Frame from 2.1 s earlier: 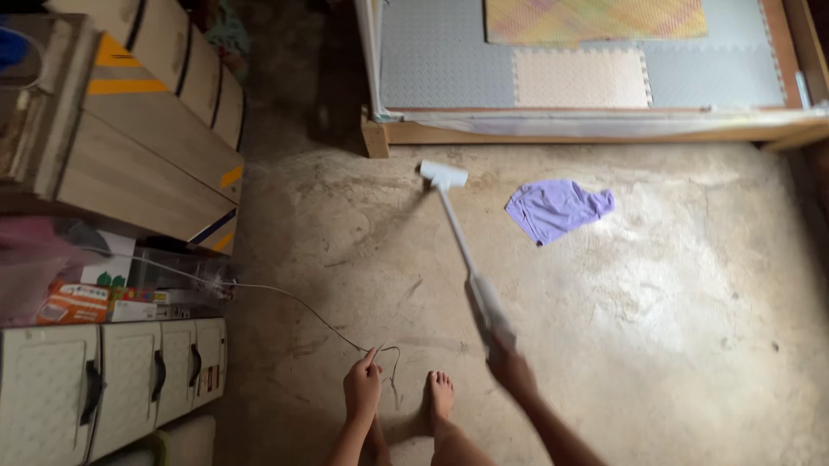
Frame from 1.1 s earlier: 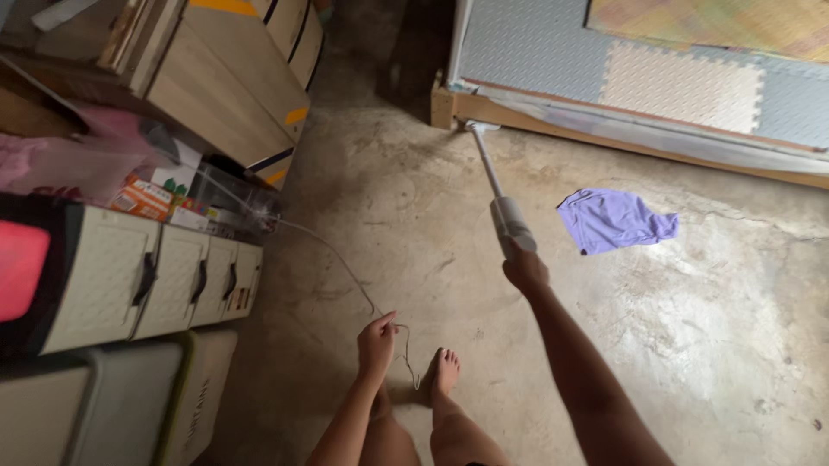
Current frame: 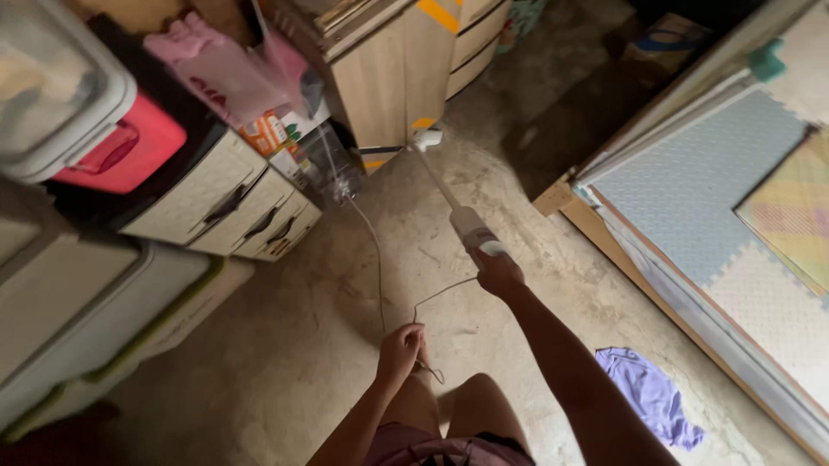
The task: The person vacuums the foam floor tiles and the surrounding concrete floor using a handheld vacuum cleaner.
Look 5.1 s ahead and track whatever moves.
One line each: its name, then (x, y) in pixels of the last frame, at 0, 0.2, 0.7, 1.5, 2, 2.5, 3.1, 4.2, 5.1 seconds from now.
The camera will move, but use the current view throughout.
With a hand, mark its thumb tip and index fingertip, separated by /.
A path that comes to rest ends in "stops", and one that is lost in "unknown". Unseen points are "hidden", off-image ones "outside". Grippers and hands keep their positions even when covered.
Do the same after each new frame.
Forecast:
white stick vacuum cleaner: (464, 217) (480, 256) (522, 234) (477, 308) (478, 439) (453, 430) (391, 348) outside outside
vacuum power cord: (385, 324) (394, 315) (440, 439) outside (529, 442) outside (504, 421) outside outside
left hand: (420, 331)/(423, 327) (419, 332)/(411, 319) outside outside (495, 415)/(510, 372) outside (567, 465)/(561, 448) outside outside
right hand: (484, 275)/(475, 252) (510, 302)/(496, 278) (579, 276)/(556, 256) (536, 343)/(511, 321) (586, 451)/(560, 423) (532, 450)/(515, 422) (443, 373)/(436, 350) outside outside

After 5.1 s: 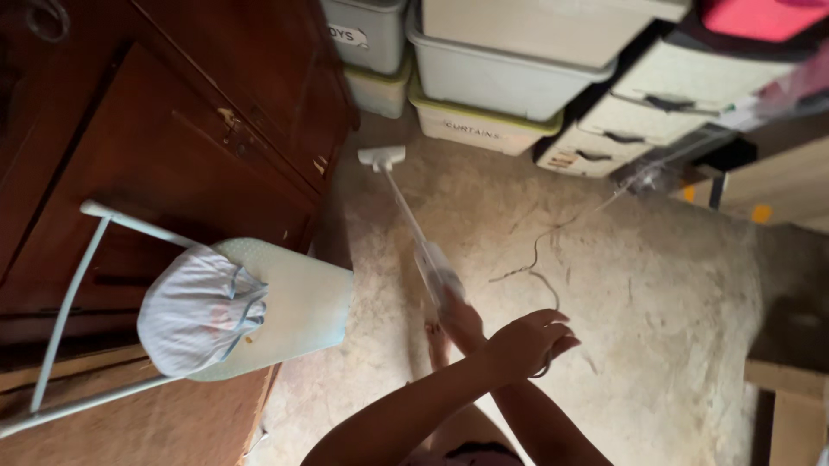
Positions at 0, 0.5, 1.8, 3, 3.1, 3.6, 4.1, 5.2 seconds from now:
white stick vacuum cleaner: (426, 251) (435, 242) (463, 179) (493, 136) (506, 161) (488, 183) (453, 197) (495, 187)
vacuum power cord: (534, 269) (522, 244) (576, 205) (621, 131) (620, 147) (606, 143) (585, 147) (517, 217)
left hand: (576, 343)/(570, 339) (577, 303)/(569, 298) (575, 184)/(577, 174) (621, 105)/(612, 98) (618, 117)/(617, 110) (599, 111)/(595, 125) (568, 124)/(566, 121) (508, 141)/(510, 139)
right hand: (440, 312)/(445, 289) (449, 289)/(459, 272) (522, 208)/(519, 192) (559, 145)/(545, 133) (581, 168)/(567, 157) (544, 179)/(532, 176) (527, 198)/(519, 185) (534, 226)/(537, 211)

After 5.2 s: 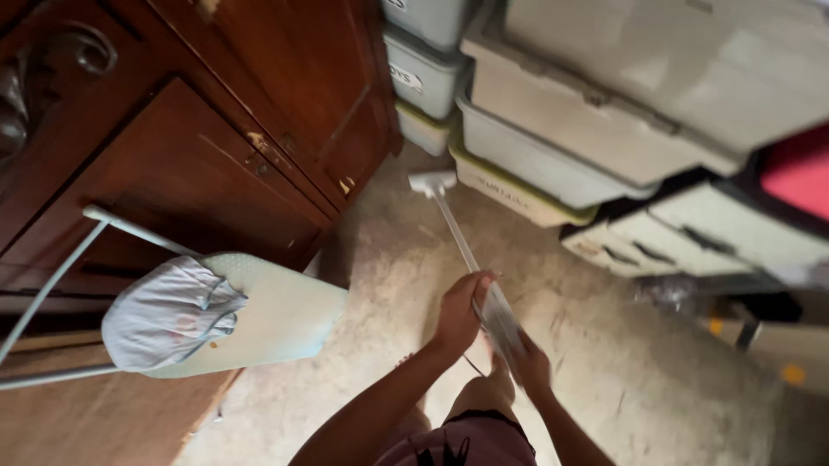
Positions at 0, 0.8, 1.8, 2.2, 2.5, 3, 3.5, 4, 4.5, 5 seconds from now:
white stick vacuum cleaner: (484, 287) (459, 456) (505, 416) (518, 417) (525, 413) outside (735, 445) outside outside outside
vacuum power cord: (471, 360) (420, 260) (400, 257) (404, 252) (465, 262) (514, 330) (596, 367) (669, 376) (736, 411) (812, 427)
left hand: (486, 280)/(492, 274) (416, 245)/(403, 227) (375, 213)/(384, 217) (407, 212)/(418, 211) (456, 240)/(462, 233) (511, 322)/(520, 314) (594, 354)/(592, 346) (671, 376)/(661, 369) (732, 401)/(723, 395) (805, 418)/(802, 417)
right hand: (510, 342)/(519, 326) outside outside (483, 463)/outside (488, 462)/outside outside outside outside outside outside

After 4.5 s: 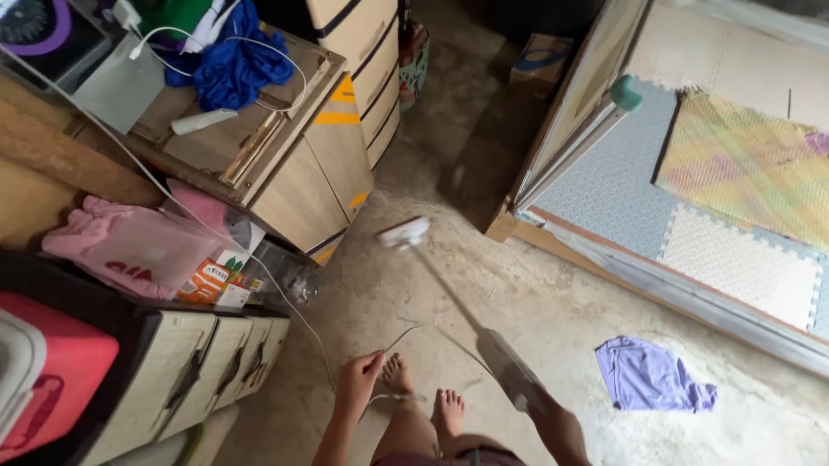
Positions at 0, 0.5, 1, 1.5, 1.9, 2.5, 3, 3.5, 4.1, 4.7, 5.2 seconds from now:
white stick vacuum cleaner: (487, 339) (447, 204) (437, 264) (488, 133) (501, 134) (521, 118) (489, 157) (459, 204) (450, 225) (487, 136) (450, 140)
vacuum power cord: (391, 346) (392, 296) (367, 262) (400, 183) (417, 154) (417, 144) (398, 158) (396, 149) (401, 197) (403, 188) (395, 178)
left hand: (382, 356)/(380, 351) (385, 305)/(386, 299) (358, 263)/(356, 262) (388, 193)/(388, 193) (408, 158)/(408, 159) (397, 150)/(398, 153) (391, 155)/(392, 159) (390, 144)/(392, 148) (391, 193)/(390, 197) (393, 188)/(392, 193) (389, 178)/(389, 181)
right hand: (526, 402)/(532, 377) (445, 243)/(461, 230) (428, 317)/(441, 316) (476, 156)/(485, 163) (484, 164)/(495, 171) (510, 145)/(510, 148) (473, 183)/(483, 182) (445, 244)/(455, 245) (459, 267)/(466, 265) (482, 182)/(487, 163) (452, 176)/(454, 175)

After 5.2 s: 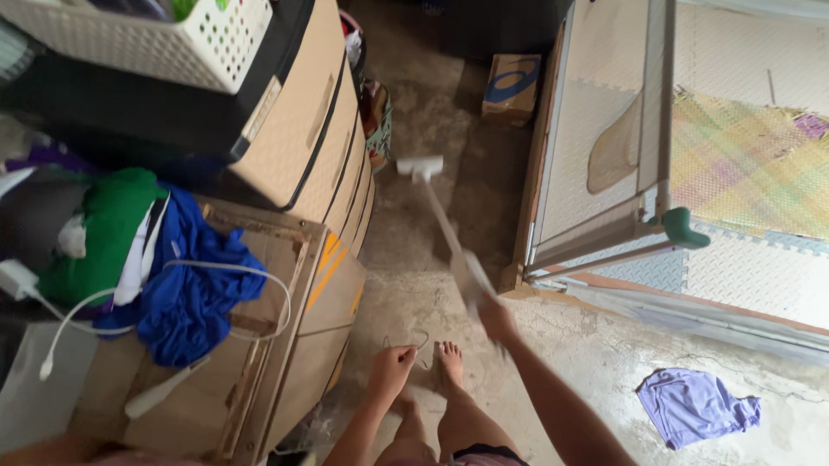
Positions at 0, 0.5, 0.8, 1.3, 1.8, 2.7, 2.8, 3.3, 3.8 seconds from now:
white stick vacuum cleaner: (464, 260) (465, 360) (475, 342) outside outside outside outside outside outside
vacuum power cord: (420, 344) (415, 396) (425, 428) outside outside outside outside outside outside
left hand: (414, 350)/(413, 348) (408, 398)/(406, 395) (420, 440)/(418, 434) outside outside outside outside outside outside
right hand: (479, 307)/(479, 301) (497, 421)/(496, 389) (505, 397)/(502, 367) outside outside outside outside outside outside

